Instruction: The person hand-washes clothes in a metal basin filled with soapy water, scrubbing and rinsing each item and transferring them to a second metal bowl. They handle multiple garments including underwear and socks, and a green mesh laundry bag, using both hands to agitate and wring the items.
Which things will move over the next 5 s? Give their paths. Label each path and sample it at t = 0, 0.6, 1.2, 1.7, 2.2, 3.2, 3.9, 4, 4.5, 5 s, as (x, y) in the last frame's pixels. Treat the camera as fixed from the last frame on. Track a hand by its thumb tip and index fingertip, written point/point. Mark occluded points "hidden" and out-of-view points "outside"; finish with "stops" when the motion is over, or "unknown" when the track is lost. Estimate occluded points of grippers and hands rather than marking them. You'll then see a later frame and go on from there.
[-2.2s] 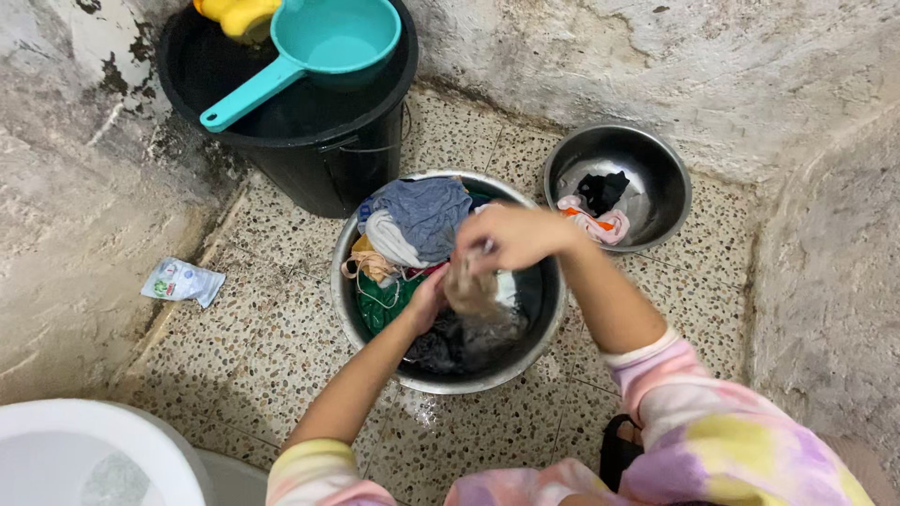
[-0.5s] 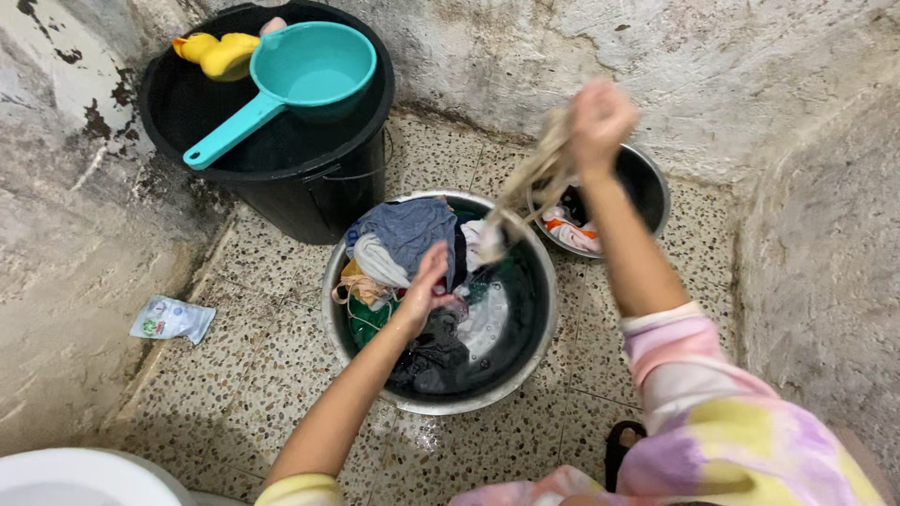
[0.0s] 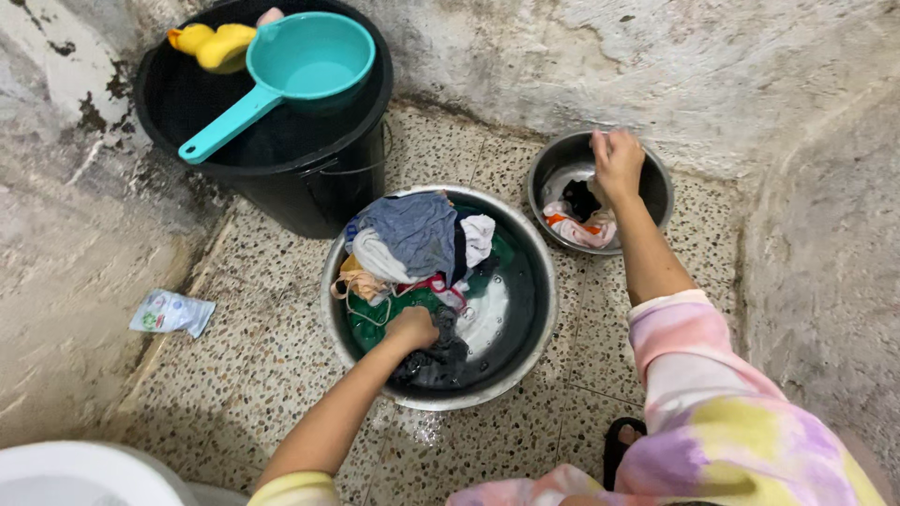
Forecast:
beige garment: (563, 197) (589, 224) stops
dark grey underwear with black waistband: (433, 351) (451, 354) (435, 287) (405, 266) (455, 323) (442, 287) (443, 286) (444, 282) (443, 278) (428, 274)
left hand: (433, 331)/(424, 327) (438, 347)/(443, 339) (412, 241)/(415, 240) (404, 273)/(428, 278) (425, 337)/(424, 322) (397, 257)/(400, 246) (401, 239)/(467, 257) (394, 242)/(470, 253) (467, 285)/(468, 284) (459, 274)/(439, 263)
right hand: (596, 132)/(603, 148) (446, 339)/(436, 327) (453, 311)/(436, 294) (433, 263)/(418, 226) (486, 284)/(481, 256) (470, 318)/(464, 298) (431, 227)/(424, 222) (424, 222)/(415, 226) (420, 262)/(436, 239) (419, 254)/(431, 248)

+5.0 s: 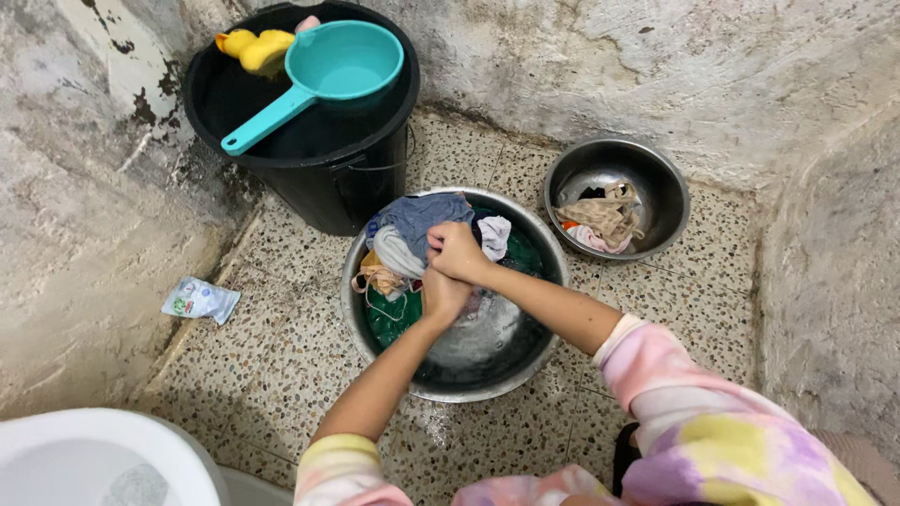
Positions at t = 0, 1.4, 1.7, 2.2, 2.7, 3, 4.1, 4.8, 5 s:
dark grey underwear with black waistband: (444, 267) (595, 225) stops
blue-grey underwear: (422, 216) (446, 250) (464, 315) (474, 334) (450, 281) (456, 306) (463, 319) (439, 256) (442, 258)
left hand: (473, 272)/(454, 262) (412, 235)/(407, 230) (457, 319)/(446, 313) (466, 345)/(460, 322) (448, 250)/(443, 237) (451, 286)/(451, 276) (437, 292)/(449, 288) (408, 225)/(426, 224) (422, 242)/(416, 240)
right hand: (435, 252)/(447, 246) (517, 217)/(506, 213) (499, 286)/(486, 292) (503, 329)/(470, 310) (473, 279)/(464, 260) (478, 297)/(464, 278) (462, 304)/(456, 290) (452, 232)/(455, 219) (453, 238)/(442, 241)

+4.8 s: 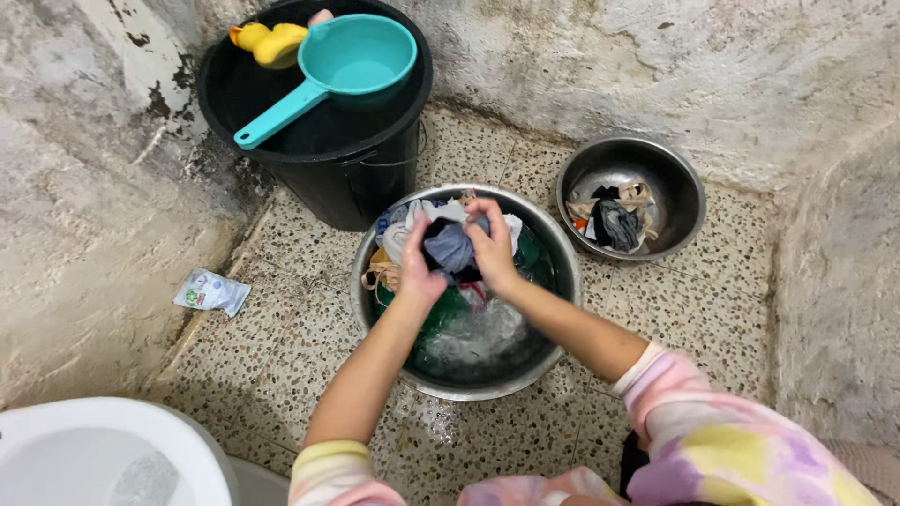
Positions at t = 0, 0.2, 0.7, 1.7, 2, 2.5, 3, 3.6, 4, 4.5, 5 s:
blue-grey underwear: (450, 247) (452, 250) (440, 246) (588, 164) (622, 218) stops
light grey garment: (405, 229) (405, 229) (405, 229) (445, 231) (441, 237) (461, 270) (467, 330) (486, 297) (476, 323) (487, 344) hidden
left hand: (418, 217)/(435, 216) (431, 235)/(425, 232) (407, 227)/(427, 231) (413, 237)/(400, 226) (409, 244)/(385, 232) (453, 300)/(461, 295) (453, 276)/(433, 233) (445, 327)/(438, 309) (456, 339)/(444, 302) (468, 329)/(455, 302) (380, 163)/(398, 154)
right hand: (462, 225)/(465, 211) (462, 231)/(451, 234) (418, 247)/(430, 241) (571, 162)/(584, 159) (548, 194)/(561, 177) (457, 242)/(455, 214) (444, 224)/(446, 220) (497, 264)/(493, 244) (470, 306)/(469, 296) (469, 309)/(476, 305) (445, 307)/(440, 250)

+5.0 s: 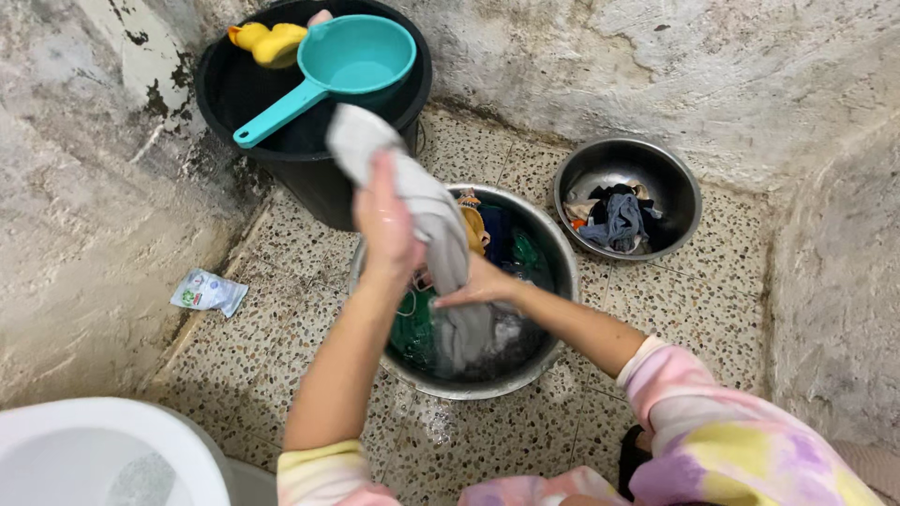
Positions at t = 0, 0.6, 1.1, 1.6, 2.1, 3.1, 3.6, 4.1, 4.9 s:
light grey garment: (429, 218) (443, 267) (479, 344) (468, 336) (450, 249) (478, 334) (480, 340) (464, 255) (449, 278)
left hand: (380, 163)/(398, 154) (434, 331)/(431, 343) (466, 340)/(446, 311) (455, 363)/(453, 341) (418, 316)/(422, 307) (478, 367)/(462, 326) (480, 335)/(470, 332) (427, 265)/(451, 255) (403, 271)/(450, 280)
right hand: (444, 308)/(439, 251) (458, 253)/(446, 230) (465, 310)/(449, 300) (480, 325)/(468, 313) (504, 209)/(476, 183) (485, 315)/(467, 304) (482, 311)/(466, 298) (497, 236)/(465, 217) (453, 250)/(461, 227)

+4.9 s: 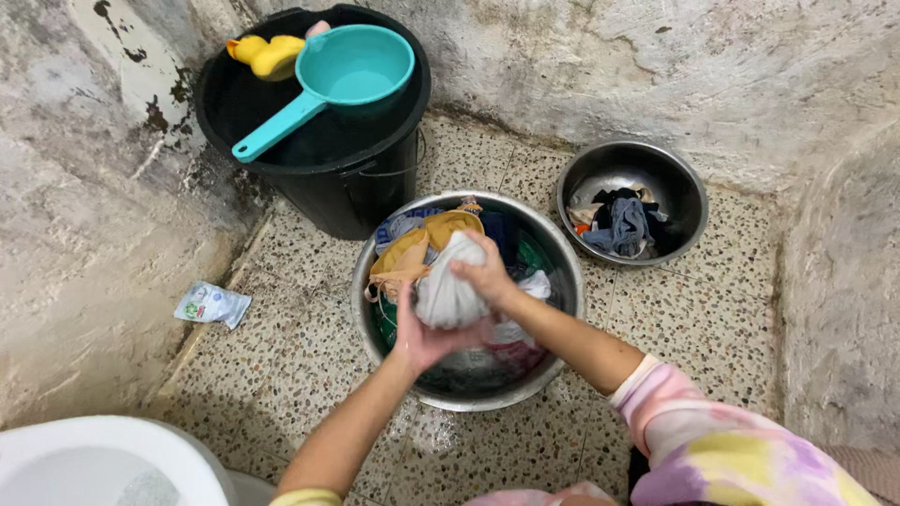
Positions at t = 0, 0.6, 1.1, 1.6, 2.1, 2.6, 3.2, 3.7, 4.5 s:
light grey garment: (451, 285) (489, 303) (451, 319) (507, 256) (581, 207) (583, 220) stops
white underwear with red trim: (523, 302) (523, 302) (523, 302) (523, 302) (523, 302) (490, 332) (399, 411) (450, 350) (453, 330)
left hand: (407, 279)/(453, 287) (498, 308)/(496, 299) (526, 370)/(520, 370) (495, 312)/(501, 303) (474, 337)/(470, 326) (478, 384)/(475, 372) (447, 376)/(448, 364) (436, 349)/(434, 353) (430, 300)/(446, 304)
right hand: (456, 256)/(463, 233) (444, 262)/(443, 273) (452, 332)/(455, 323) (501, 224)/(506, 219) (572, 192)/(584, 179) (514, 307)/(518, 286) (466, 288)/(472, 269) (461, 313)/(447, 313) (459, 295)/(455, 289)

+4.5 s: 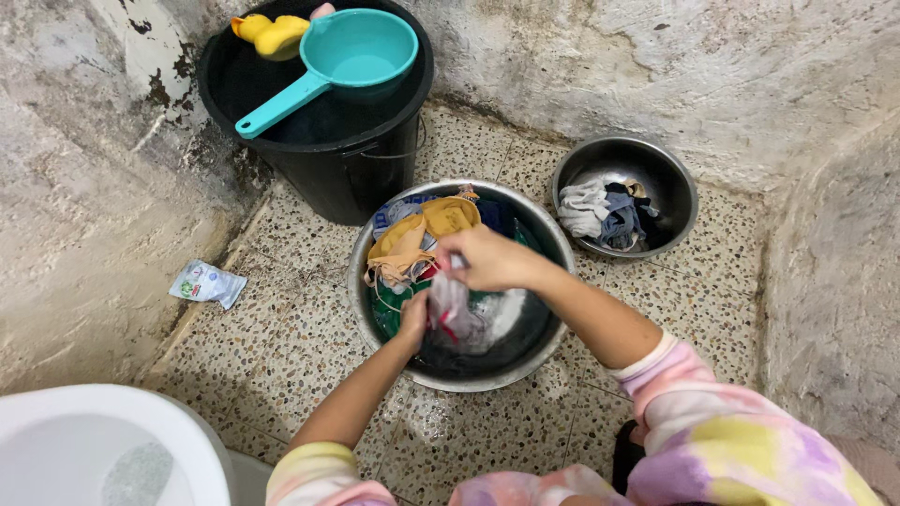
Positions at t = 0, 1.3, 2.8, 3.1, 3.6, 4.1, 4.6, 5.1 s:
white underwear with red trim: (451, 304) (440, 265) (613, 194) stops
yellow-orange bra: (418, 236) (418, 236) (458, 257) (491, 301) (484, 326) (476, 274) (475, 326) (460, 296)
left hand: (426, 284)/(441, 290) (426, 250)/(436, 260) (453, 241)/(446, 223) (476, 317)/(474, 305) (461, 320)/(460, 305) (440, 301)/(451, 295) (451, 296)/(462, 289) (449, 276)/(471, 276)
right hand: (456, 276)/(453, 270) (424, 259)/(436, 269) (469, 248)/(464, 228) (476, 317)/(465, 300) (484, 331)/(474, 314) (496, 287)/(488, 255) (469, 335)/(463, 319) (471, 293)/(458, 278)

